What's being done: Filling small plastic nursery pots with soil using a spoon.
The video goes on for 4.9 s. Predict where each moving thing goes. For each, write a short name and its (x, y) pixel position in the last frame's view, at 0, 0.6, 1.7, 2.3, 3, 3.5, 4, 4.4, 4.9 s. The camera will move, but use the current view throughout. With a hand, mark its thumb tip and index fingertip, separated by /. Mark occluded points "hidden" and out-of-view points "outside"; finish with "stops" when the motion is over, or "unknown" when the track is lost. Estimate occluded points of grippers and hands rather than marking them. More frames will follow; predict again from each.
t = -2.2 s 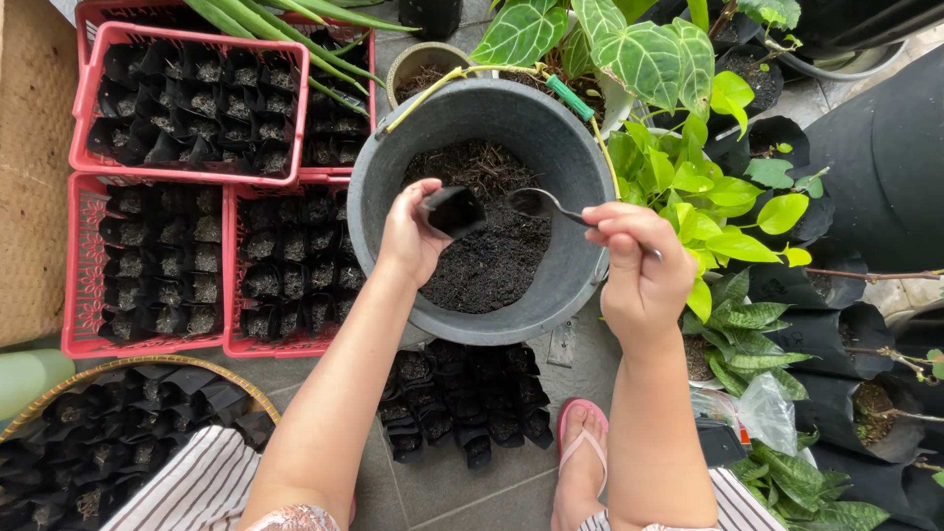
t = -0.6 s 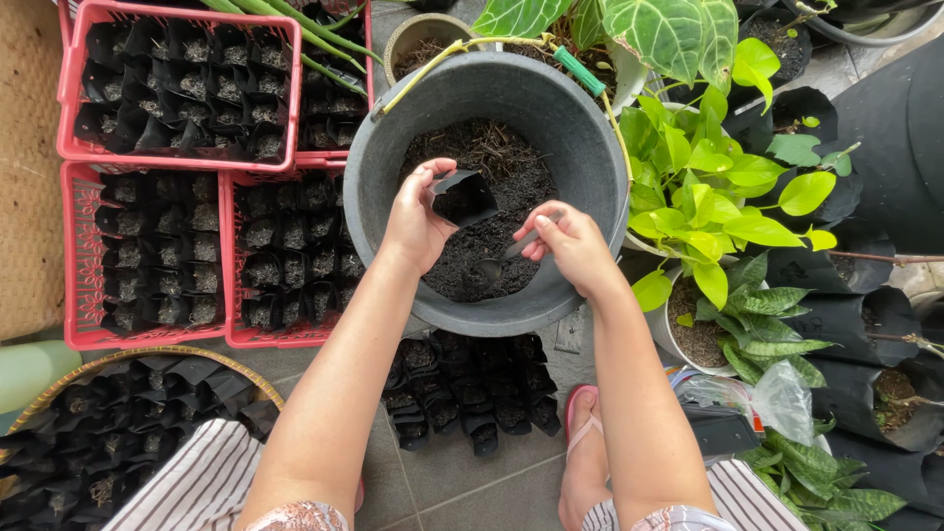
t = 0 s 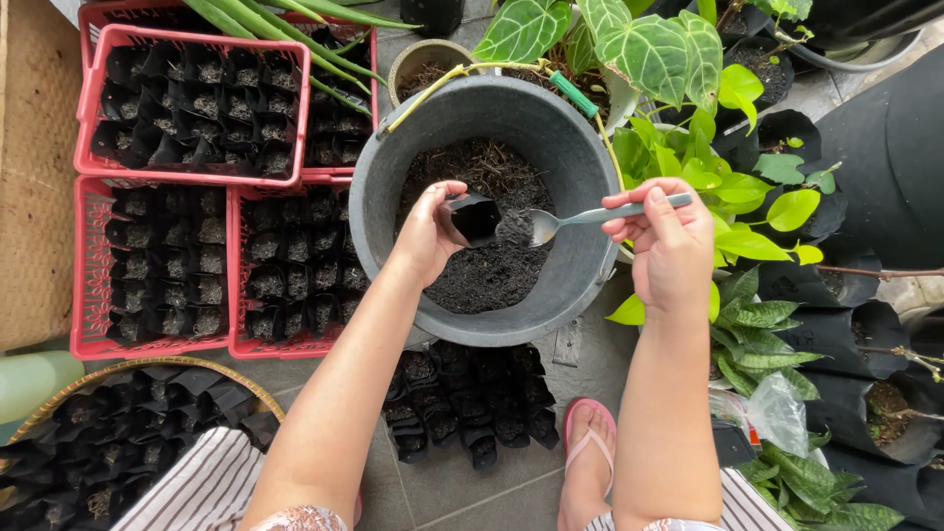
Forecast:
small black plastic nursery pot: (469, 220) (473, 220) (466, 208) (468, 212) (465, 212) (477, 218) (460, 201) stops
metal spoon with gray-green handle: (586, 218) (506, 221) (512, 272) (523, 253) (577, 226) (525, 214) (555, 195) (485, 236) (485, 247)
left hand: (442, 189)/(462, 185) (446, 189)/(471, 185) (429, 185)/(448, 180) (428, 187)/(446, 181) (428, 186)/(446, 182) (448, 191)/(469, 188) (424, 187)/(444, 182) stops
right hand: (661, 187)/(645, 196) (535, 232)/(518, 243) (513, 258)/(508, 266) (544, 224)/(532, 230) (644, 187)/(628, 192) (569, 207)/(550, 215) (614, 220)/(588, 218) (505, 233)/(492, 236) (505, 232)/(487, 237)

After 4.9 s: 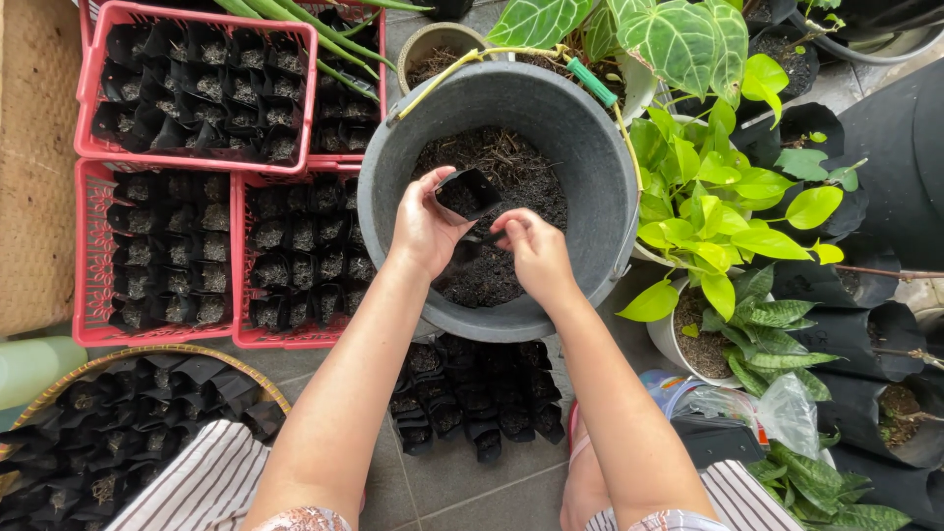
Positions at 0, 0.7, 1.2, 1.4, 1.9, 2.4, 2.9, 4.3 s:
metal spoon with gray-green handle: (493, 237) (488, 229) (476, 225) (486, 218) (479, 223) (470, 227) (485, 218) (493, 243)
right hand: (514, 222)/(495, 227) (507, 224)/(490, 233) (488, 221)/(473, 226) (501, 207)/(487, 212) (493, 210)/(479, 215) (488, 214)/(472, 219) (530, 199)/(512, 200) (505, 222)/(496, 236)

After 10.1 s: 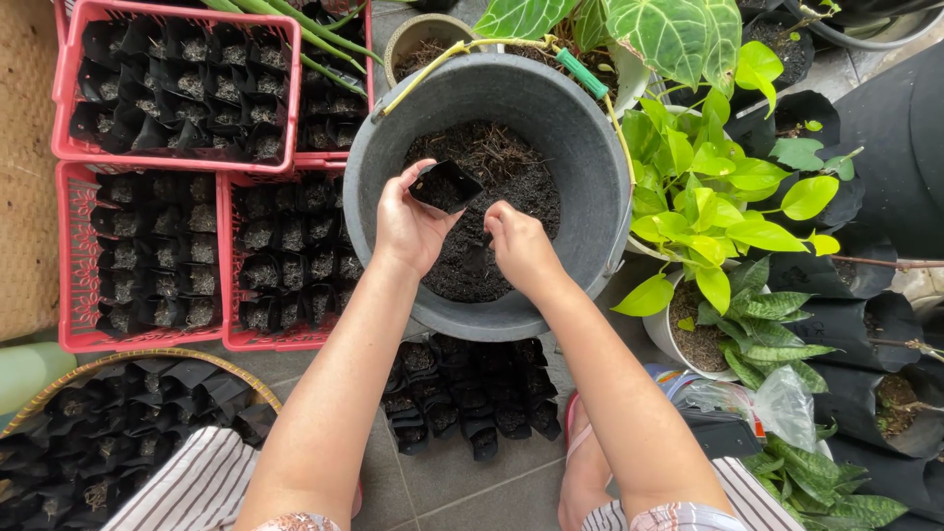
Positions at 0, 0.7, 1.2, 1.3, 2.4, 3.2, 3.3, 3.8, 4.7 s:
metal spoon with gray-green handle: (488, 243) (488, 237) (488, 245) (487, 243) (484, 245) (493, 240) (503, 234) (545, 134) (502, 256)
right hand: (490, 219)/(487, 230) (503, 212)/(493, 222) (492, 220)/(488, 230) (493, 220)/(488, 232) (494, 220)/(486, 229) (516, 206)/(502, 216) (535, 199)/(521, 206) (576, 149)/(557, 144) (513, 231)/(499, 243)

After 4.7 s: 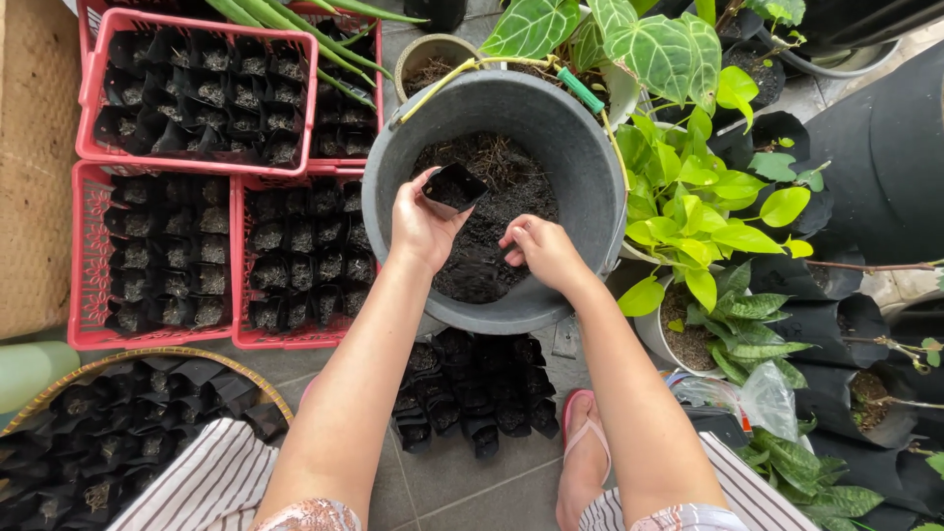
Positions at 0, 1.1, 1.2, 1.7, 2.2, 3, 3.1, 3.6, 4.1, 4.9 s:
small black plastic nursery pot: (453, 190) (446, 187) (446, 188) (446, 191) (446, 191) (449, 188) (449, 187) (450, 188) (452, 190) (472, 204)
metal spoon with gray-green handle: (504, 254) (478, 251) (485, 233) (478, 252) (482, 236) (477, 243) (477, 242) (502, 221) (561, 209) (504, 197)
left hand: (420, 175)/(437, 169) (414, 171)/(432, 165) (415, 171)/(433, 165) (414, 172)/(432, 166) (413, 173)/(432, 165) (418, 168)/(434, 164) (418, 167)/(434, 163) (417, 170)/(432, 164) (414, 174)/(429, 167) (449, 178)/(469, 176)
right hand: (516, 230)/(502, 242) (476, 224)/(473, 240) (493, 210)/(484, 224) (472, 233)/(469, 246) (482, 226)/(482, 240) (482, 219)/(473, 233) (481, 221)/(472, 233) (521, 189)/(507, 208) (642, 173)/(611, 189) (517, 223)/(508, 213)

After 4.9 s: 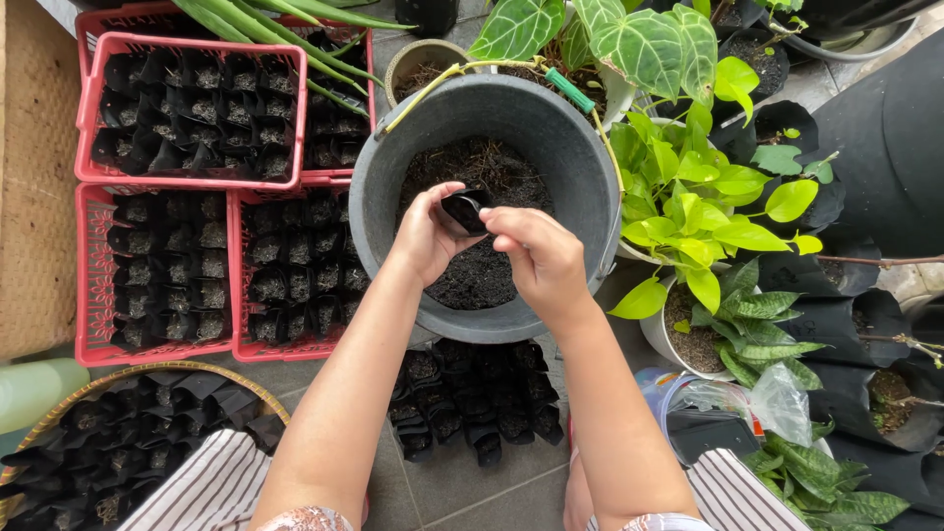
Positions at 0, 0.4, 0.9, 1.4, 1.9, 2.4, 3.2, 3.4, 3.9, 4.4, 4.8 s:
small black plastic nursery pot: (462, 214) (463, 209) (465, 216) (441, 195) (440, 197) (440, 198) (438, 199) (439, 200) (437, 201) (458, 217) (454, 213)
metal spoon with gray-green handle: (481, 211) (493, 211) (491, 211) (497, 231) (479, 255) (482, 249) (491, 241) (493, 243) (519, 238) (526, 208) (479, 207)
left hand: (437, 189)/(458, 185) (435, 189)/(460, 185) (439, 191)/(466, 185) (407, 184)/(419, 182) (406, 184)/(418, 181) (407, 184)/(419, 180) (403, 185)/(418, 179) (404, 186)/(419, 178) (401, 193)/(413, 183) (430, 192)/(444, 185) (427, 190)/(446, 183)
right hand: (495, 238)/(487, 227) (531, 239)/(509, 227) (520, 241)/(505, 228) (503, 207)/(505, 216) (483, 226)/(471, 246) (492, 219)/(481, 238) (518, 199)/(503, 220) (521, 200)/(506, 220) (579, 195)/(553, 208) (589, 177)/(562, 193) (500, 249)/(489, 234)

